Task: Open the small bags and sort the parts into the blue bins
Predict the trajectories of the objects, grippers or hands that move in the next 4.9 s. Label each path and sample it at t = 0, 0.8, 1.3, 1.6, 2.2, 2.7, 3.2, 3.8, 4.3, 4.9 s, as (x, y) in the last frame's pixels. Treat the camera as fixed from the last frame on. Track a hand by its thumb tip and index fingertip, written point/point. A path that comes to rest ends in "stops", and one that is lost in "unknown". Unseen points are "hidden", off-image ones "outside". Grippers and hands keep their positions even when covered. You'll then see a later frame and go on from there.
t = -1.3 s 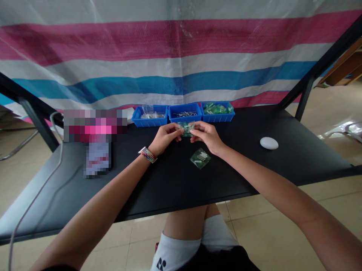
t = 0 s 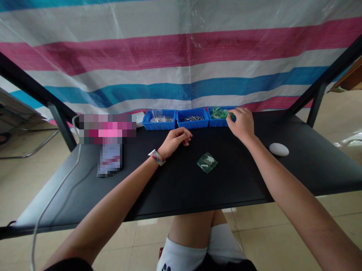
small green parts bag: (207, 163) (207, 163) (201, 149) (192, 133) (194, 134) (196, 131) (195, 131) (195, 133) (196, 134) (197, 130)
left hand: (192, 134)/(191, 137) (204, 160)/(208, 148) (202, 151)/(199, 143) (195, 135)/(186, 134) (197, 136)/(191, 137) (196, 136)/(190, 136) (195, 136)/(189, 136) (194, 137)/(189, 132) (193, 135)/(193, 134) (195, 135)/(192, 129)
right hand: (229, 115)/(227, 113) (225, 118)/(223, 106) (210, 127)/(204, 124) (197, 135)/(196, 132) (197, 135)/(198, 135) (199, 132)/(200, 132) (197, 135)/(199, 133) (197, 136)/(199, 134) (201, 132)/(198, 130) (200, 131)/(205, 126)

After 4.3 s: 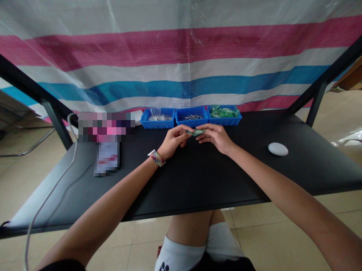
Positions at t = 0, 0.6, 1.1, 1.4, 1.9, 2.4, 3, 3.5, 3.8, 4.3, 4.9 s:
small green parts bag: (196, 133) (196, 129) (195, 130) (194, 130) (193, 132) (195, 132) (203, 125) hidden hidden hidden hidden
blue plastic bin: (158, 119) (158, 119) (158, 119) (158, 119) (158, 119) (158, 119) (158, 119) (158, 119) (158, 119) (157, 118) (156, 128)
bunch of clear bags: (159, 116) (159, 116) (159, 116) (159, 116) (159, 116) (159, 116) (159, 116) (159, 116) (159, 116) (156, 113) (166, 130)
left hand: (193, 134)/(193, 133) (194, 134)/(191, 128) (193, 134)/(188, 132) (191, 131)/(189, 130) (192, 134)/(188, 122) (195, 138)/(191, 133) (193, 136)/(192, 133) (192, 137)/(192, 135) (186, 134)/(188, 133) (171, 127)/(170, 120) (173, 133)/(173, 132)
right hand: (200, 131)/(197, 129) (199, 130)/(205, 125) (198, 132)/(198, 130) (200, 128)/(196, 127) (196, 133)/(197, 120) (196, 133)/(197, 129) (202, 127)/(201, 126) (225, 114)/(222, 110) (219, 117)/(221, 111) stops

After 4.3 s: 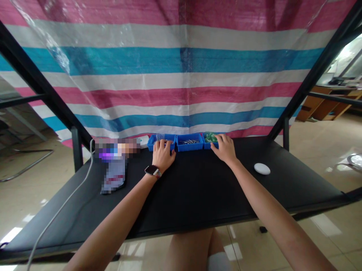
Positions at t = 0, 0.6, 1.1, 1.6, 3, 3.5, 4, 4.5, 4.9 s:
blue plastic bin: (162, 142) (161, 150) (181, 172) (185, 175) (192, 170) (193, 169) (192, 149) (180, 158) (162, 154)
bunch of clear bags: (162, 139) (170, 152) (180, 168) (187, 177) hidden hidden (190, 177) stops
left hand: (173, 150)/(173, 144) (175, 155)/(175, 154) (197, 183)/(198, 182) (185, 187)/(186, 174) (185, 158)/(180, 167) (186, 162)/(182, 168) (183, 154)/(179, 140) (164, 152)/(168, 158) (151, 154)/(152, 155)
right hand: (212, 143)/(214, 137) (212, 143)/(215, 137) (212, 144)/(215, 137) (197, 170)/(194, 151) (200, 157)/(200, 160) (201, 156)/(200, 158) (213, 140)/(204, 140) (190, 159)/(190, 150) (188, 162)/(186, 148)

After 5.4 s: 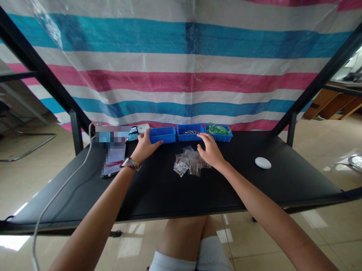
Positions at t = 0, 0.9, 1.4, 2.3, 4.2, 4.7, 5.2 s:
blue plastic bin: (191, 132) (190, 134) (190, 135) (220, 171) (209, 151) (210, 150) (203, 121)
bunch of metal screws: (191, 132) (190, 134) (190, 135) (223, 171) (205, 170) (207, 169) (209, 159)
left hand: (162, 140)/(151, 129) (164, 139)/(159, 130) (171, 134)/(170, 126) (200, 163)/(206, 156) (196, 163)/(201, 154) (196, 162)/(199, 157) (196, 158)/(198, 147)
right hand: (200, 145)/(196, 136) (197, 138)/(195, 139) (200, 139)/(197, 140) (238, 167)/(237, 171) (198, 140)/(204, 138) (198, 143)/(205, 140) (201, 110)/(203, 120)

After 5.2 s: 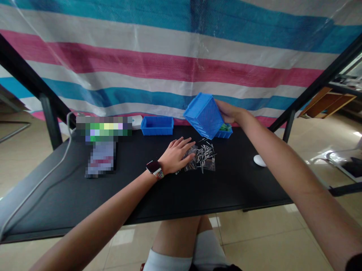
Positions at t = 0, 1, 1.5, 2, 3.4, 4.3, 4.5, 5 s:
blue plastic bin: (204, 116) (187, 123) (188, 127) stops
blue plastic bin: (224, 132) (224, 132) (224, 132) (216, 127) (225, 134) (225, 130) (226, 127) (228, 128)
bunch of green bags: (225, 127) (225, 127) (225, 127) (214, 122) (224, 134) (224, 140) (223, 143) (216, 153)
left hand: (194, 155)/(196, 143) (197, 158)/(198, 146) (196, 158)/(197, 146) (196, 158)/(197, 146) (211, 158)/(209, 152) (211, 151)/(208, 141) (206, 152)/(207, 142) (224, 169)/(223, 152)
right hand: (202, 103)/(204, 115) (191, 129)/(191, 129) (192, 132)/(190, 131) (218, 122)/(217, 118) (234, 134)/(232, 128) (228, 135)/(232, 127) (228, 135)/(232, 127) (232, 133)/(236, 124)

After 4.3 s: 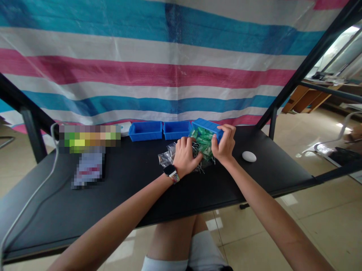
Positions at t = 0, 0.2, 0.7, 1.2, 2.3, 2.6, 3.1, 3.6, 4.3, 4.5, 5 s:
blue plastic bin: (206, 131) (208, 129) (211, 129) hidden (217, 130) stops
bunch of clear bags: (168, 156) (168, 156) (168, 156) (168, 156) (180, 173) (178, 170) (186, 182) (180, 174) (196, 160) (197, 166) (206, 167)
bunch of metal screws: (200, 167) (200, 167) hidden hidden (185, 175) (182, 179) (177, 187) (181, 185) hidden hidden hidden
bunch of green bags: (204, 141) (202, 144) (200, 154) (203, 155) (194, 154) (196, 150) (193, 151) (196, 151) (191, 161) (190, 164) (180, 162)
left hand: (199, 153)/(197, 142) (195, 153)/(196, 144) (213, 169)/(212, 152) (205, 166)/(209, 155) (188, 150)/(193, 143) (193, 148)/(199, 148) (195, 163)/(196, 159) (186, 143)/(192, 142) (200, 151)/(203, 149) (197, 155)/(200, 150) (176, 144)/(180, 141)

